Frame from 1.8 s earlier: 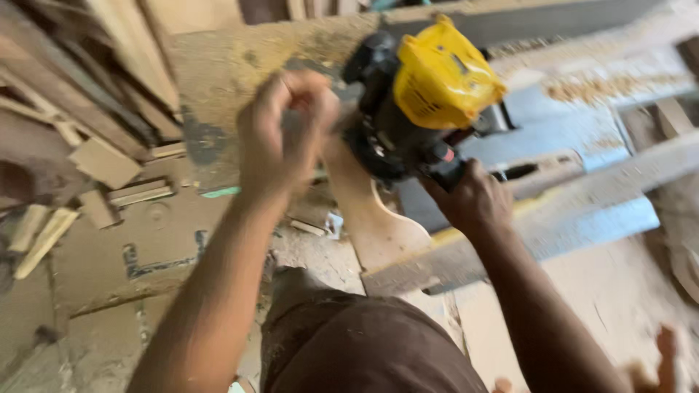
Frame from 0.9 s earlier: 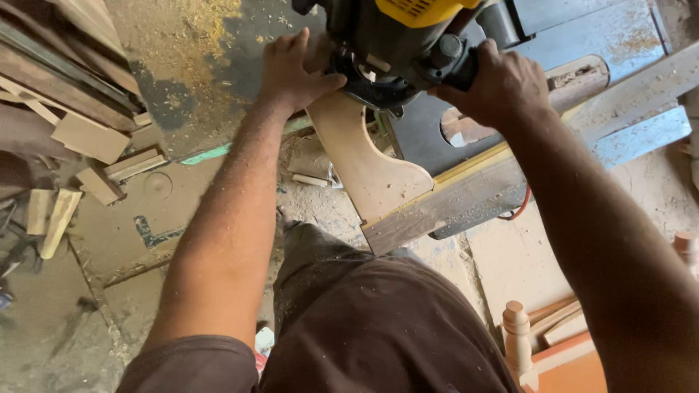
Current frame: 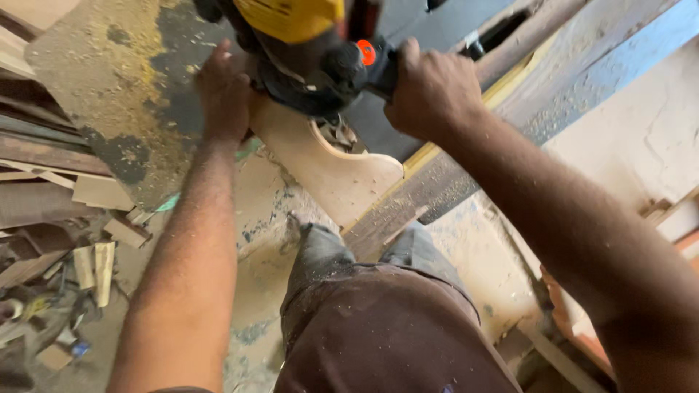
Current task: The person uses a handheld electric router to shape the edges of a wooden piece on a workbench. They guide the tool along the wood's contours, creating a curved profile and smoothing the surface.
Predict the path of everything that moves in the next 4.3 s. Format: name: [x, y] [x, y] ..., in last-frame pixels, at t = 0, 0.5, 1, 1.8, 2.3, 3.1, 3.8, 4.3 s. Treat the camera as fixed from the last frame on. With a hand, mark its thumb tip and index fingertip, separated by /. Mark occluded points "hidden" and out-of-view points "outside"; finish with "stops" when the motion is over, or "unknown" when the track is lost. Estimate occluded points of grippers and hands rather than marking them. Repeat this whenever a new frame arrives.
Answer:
yellow and black electric router: [304, 44] [308, 70] [307, 77] [391, 127] [420, 133] [536, 79] [346, 114] [583, 238]
left hand: [243, 83]/[227, 45] [193, 49]/[213, 22] [228, 42]/[228, 31] [295, 106]/[282, 92] [322, 101]/[308, 84] [435, 9]/outside [269, 18]/outside [637, 63]/outside
right hand: [401, 97]/[416, 65] [400, 144]/[411, 115] [410, 145]/[417, 111] [472, 166]/[474, 132] [483, 180]/[488, 155] [534, 143]/[551, 108] [411, 178]/[433, 156] [539, 237]/[579, 218]

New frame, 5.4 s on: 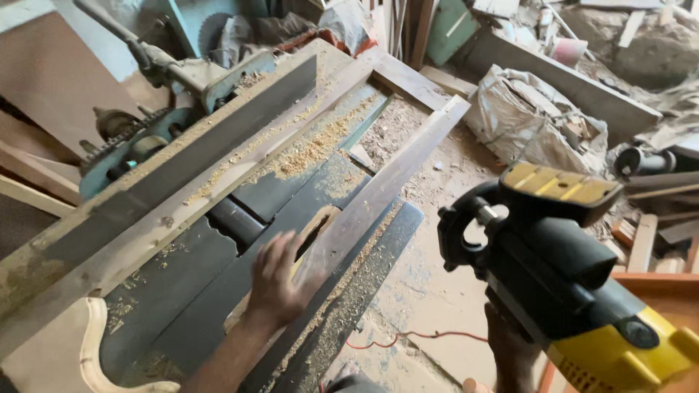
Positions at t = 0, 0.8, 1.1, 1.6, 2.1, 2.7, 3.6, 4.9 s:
yellow and black electric router: [568, 278] [431, 111] [443, 107] [439, 111] [434, 116] [423, 124] [446, 82] [404, 54]
left hand: [324, 276]/[305, 236] [389, 79]/[379, 88] [405, 81]/[394, 79] [406, 84]/[398, 85] [400, 94]/[388, 88] [378, 240]/[341, 212] [375, 232]/[341, 212] [376, 238]/[341, 218]
right hand: [490, 303]/[515, 292] [456, 146]/[464, 132] [459, 154]/[470, 135] [459, 154]/[472, 144] [456, 164]/[468, 152] [451, 160]/[465, 154] [471, 123]/[485, 111] [440, 76]/[446, 64]

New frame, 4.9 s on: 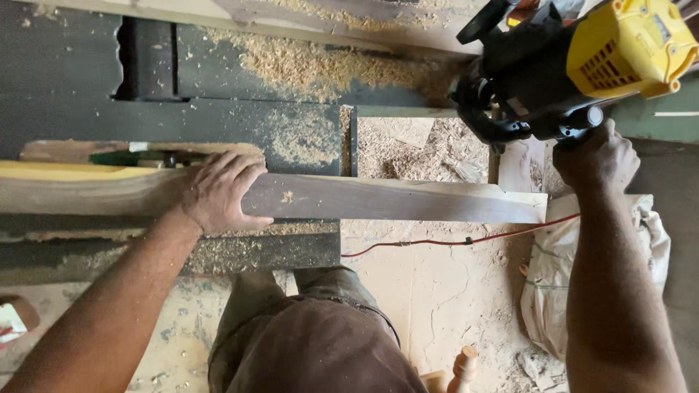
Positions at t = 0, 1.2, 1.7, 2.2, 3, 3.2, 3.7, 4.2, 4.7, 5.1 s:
yellow and black electric router: [568, 71] [566, 14] [564, 37] [557, 71] [549, 110] [551, 113] [551, 129] [551, 141] [550, 152] [554, 162]
left hand: [267, 222]/[260, 165] [283, 187]/[261, 164] [283, 186]/[261, 169] [278, 180]/[256, 165] [276, 182]/[253, 165] [274, 179]/[252, 167] [274, 178]/[251, 164] [275, 177]/[247, 158] stops
right hand: [566, 145]/[593, 141] [564, 106]/[585, 99] [561, 133]/[590, 116] [563, 160]/[590, 140] [560, 196]/[584, 174] [565, 198]/[588, 179] [563, 212]/[587, 193] [559, 225]/[583, 206] [559, 235]/[583, 219] [558, 238]/[586, 226]

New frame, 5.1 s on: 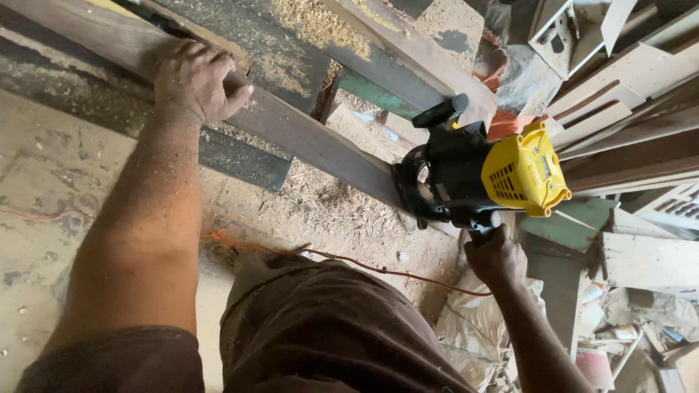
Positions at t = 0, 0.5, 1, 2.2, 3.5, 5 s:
yellow and black electric router: [481, 175] [488, 174] [475, 170] [405, 111] [345, 57] [266, 7]
left hand: [249, 90]/[226, 62] [251, 95]/[229, 71] [249, 91]/[223, 69] [261, 98]/[237, 34] [370, 169]/[362, 170] [378, 167]/[375, 159]
right hand: [470, 240]/[492, 236] [466, 239]/[491, 219] [461, 231]/[489, 214] [399, 183]/[428, 161] [370, 137]/[395, 116] [315, 100]/[340, 76]

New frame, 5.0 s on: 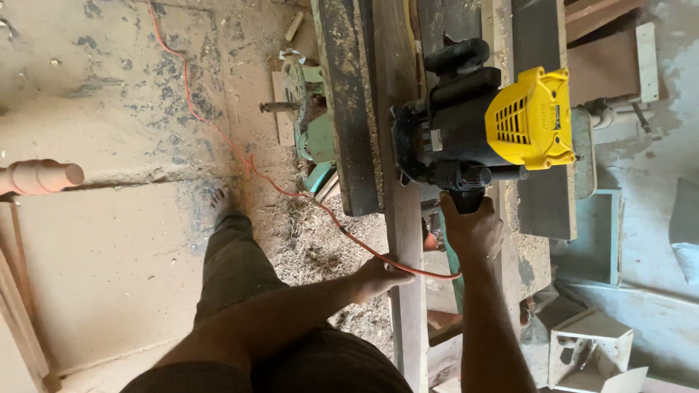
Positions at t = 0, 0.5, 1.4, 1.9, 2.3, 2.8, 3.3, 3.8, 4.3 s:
yellow and black electric router: [486, 129] [486, 98] [484, 55] [486, 43] [486, 33] [486, 26] [487, 10] outside outside
right hand: [445, 197]/[470, 205] [447, 169]/[474, 178] [448, 135]/[474, 144] [448, 123]/[474, 137] [449, 116]/[475, 130] [450, 109]/[478, 121] [452, 96]/[481, 106] [450, 71]/[480, 79] [448, 47]/[478, 42]

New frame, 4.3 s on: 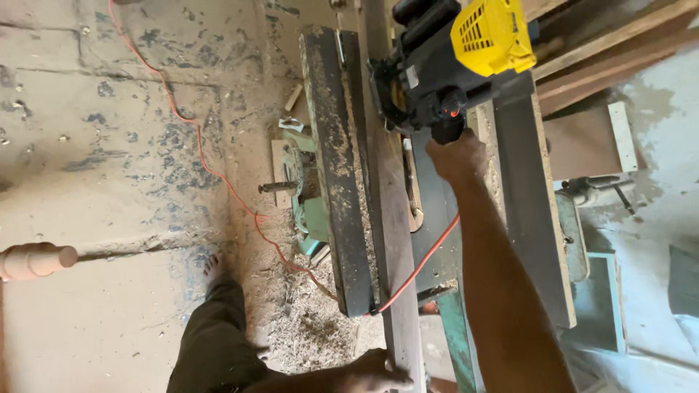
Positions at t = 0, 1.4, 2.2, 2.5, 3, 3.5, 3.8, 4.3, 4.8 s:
yellow and black electric router: [453, 60] [455, 90] [450, 164] [465, 252] [461, 373] [465, 349] [458, 274] [451, 187] [455, 213]
left hand: [409, 380]/[402, 372] [409, 382]/[406, 359] [409, 369]/[396, 369] outside [395, 182]/[399, 157] [396, 181]/[399, 152] [393, 181]/[393, 153] [390, 138]/[388, 118] [496, 155]/[489, 147]
right hand: [431, 145]/[459, 138] [436, 173]/[461, 164] [439, 251]/[464, 242] [450, 341]/[469, 331] outside outside [456, 353]/[467, 346] [451, 276]/[472, 266] [454, 303]/[477, 290]

